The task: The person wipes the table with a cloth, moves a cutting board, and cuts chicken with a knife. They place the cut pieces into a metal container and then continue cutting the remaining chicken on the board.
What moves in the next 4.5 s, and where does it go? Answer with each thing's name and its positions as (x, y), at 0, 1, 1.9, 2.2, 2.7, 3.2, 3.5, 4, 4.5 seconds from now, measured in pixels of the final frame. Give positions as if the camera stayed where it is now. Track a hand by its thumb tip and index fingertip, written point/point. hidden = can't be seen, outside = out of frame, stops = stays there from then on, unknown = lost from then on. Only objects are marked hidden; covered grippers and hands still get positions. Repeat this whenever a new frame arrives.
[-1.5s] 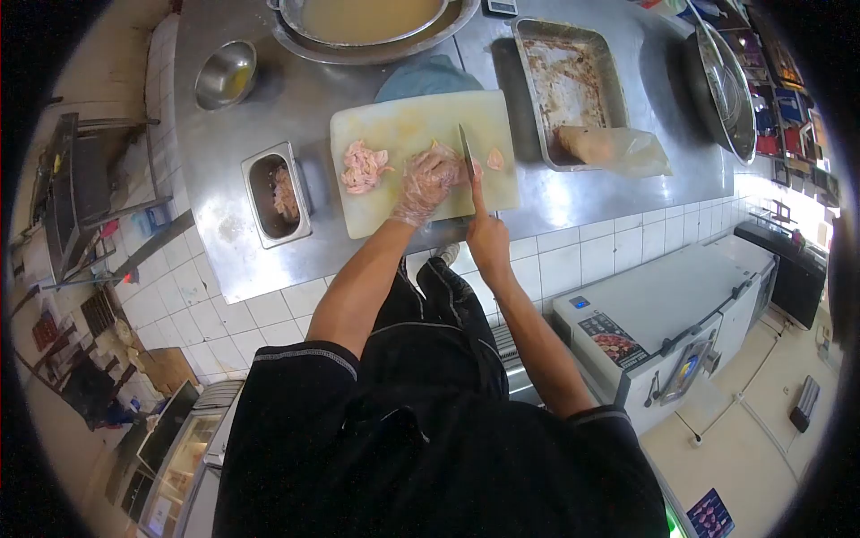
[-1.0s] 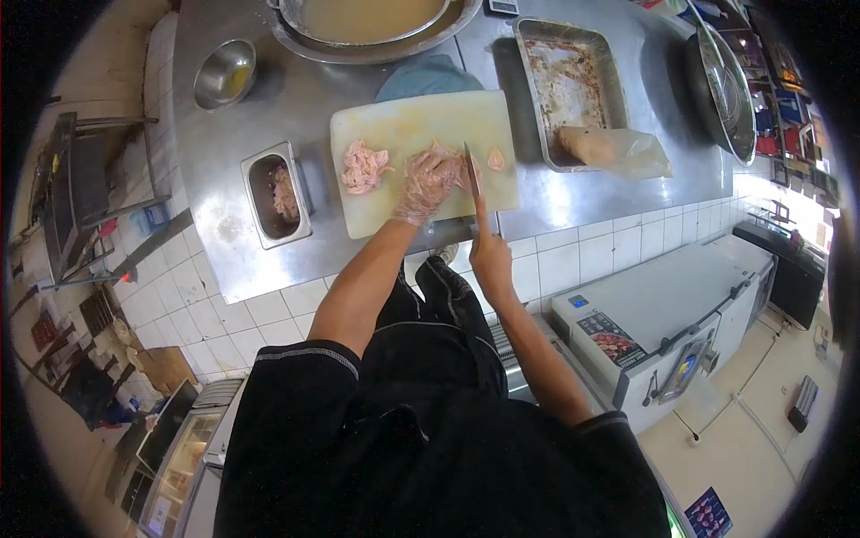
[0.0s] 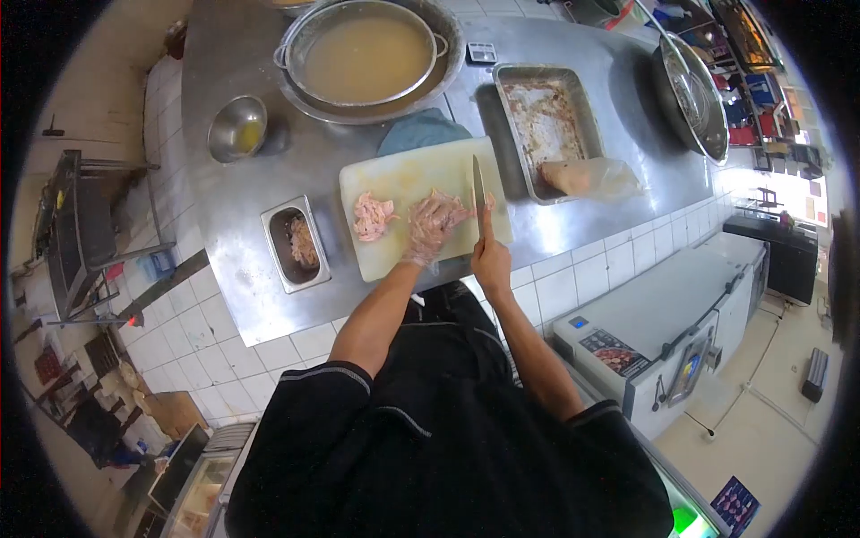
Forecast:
kitchen knife: (481, 199) (482, 244) (473, 219) (482, 241) (477, 207) (527, 246) (533, 251) (531, 253) (514, 248)
left hand: (458, 217)/(459, 207) (454, 215)/(458, 202) (461, 224)/(461, 220) (465, 221)/(466, 218) (455, 225)/(458, 216) (458, 210)/(459, 195) (449, 218)/(444, 204) (471, 206)/(463, 208) (430, 193)/(425, 194)
right hand: (478, 240)/(488, 203) (489, 293)/(493, 256) (480, 265)/(483, 226) (489, 285)/(490, 247) (485, 244)/(486, 207) (521, 276)/(539, 244) (525, 278)/(544, 248) (524, 277)/(543, 248) (510, 281)/(526, 249)

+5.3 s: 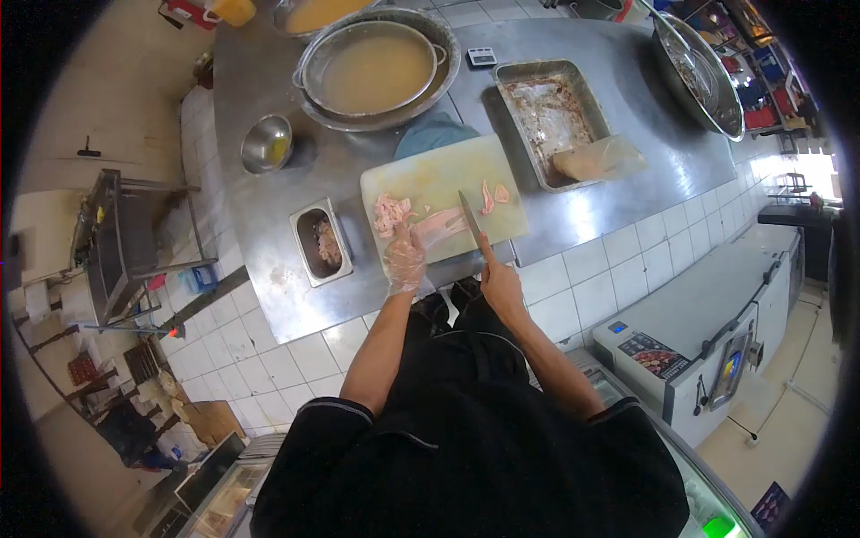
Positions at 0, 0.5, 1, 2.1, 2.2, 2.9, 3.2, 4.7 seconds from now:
kitchen knife: (474, 229) (453, 202) (442, 191) (458, 218) (453, 210) (458, 252) (445, 192) (580, 228)
small cut chicken strips: (494, 196) (494, 196) (494, 196) (494, 196) (494, 196) (494, 196) (494, 196) (477, 195)
left hand: (414, 232)/(408, 219) (443, 233)/(445, 219) (438, 229)/(441, 221) (441, 240)/(442, 232) (441, 241)/(442, 231) (440, 233)/(440, 219) (439, 232)/(443, 218) (488, 190)/(485, 194)
right hand: (487, 268)/(488, 230) (464, 243)/(463, 204) (454, 231)/(451, 195) (468, 257)/(469, 219) (458, 252)/(462, 213) (462, 297)/(465, 258) (451, 232)/(453, 194) (581, 264)/(593, 230)

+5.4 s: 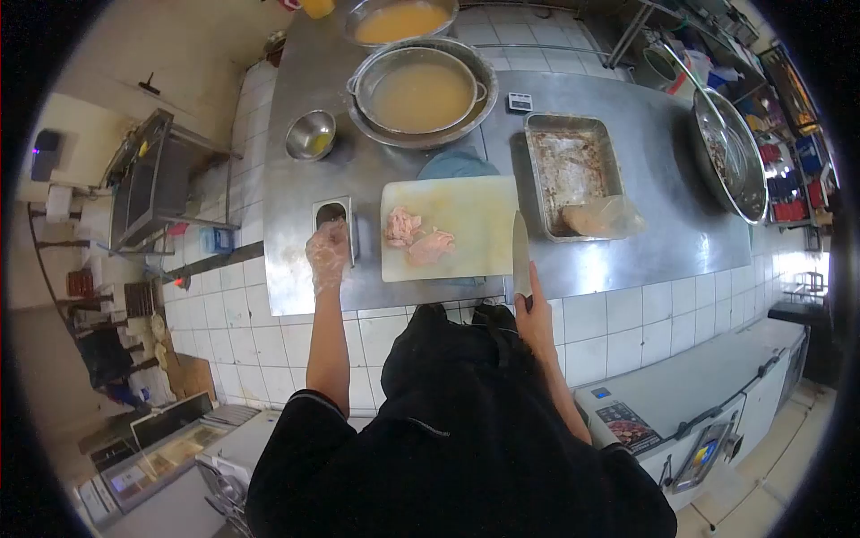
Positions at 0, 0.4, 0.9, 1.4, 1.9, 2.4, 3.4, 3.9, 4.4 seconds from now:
kitchen knife: (521, 261) (522, 267) (540, 283) (542, 283) (541, 281) (501, 246) (482, 199) (482, 222) (483, 262)
large raw chicken piece: (431, 247) (434, 239) (428, 241) (450, 220) (480, 223) (468, 232) stops
left hand: (339, 229)/(338, 224) (450, 239)/(448, 228) (449, 248)/(443, 239) (467, 221)/(462, 221) (470, 208)/(465, 213) (456, 233)/(451, 229) (467, 242)/(473, 231) stops
right hand: (521, 296)/(535, 261) (515, 303)/(534, 271) (526, 313)/(552, 285) (528, 314)/(555, 285) (528, 312)/(551, 282) (500, 279)/(510, 247) (480, 237)/(489, 202) (479, 262)/(489, 228) (479, 302)/(490, 268)

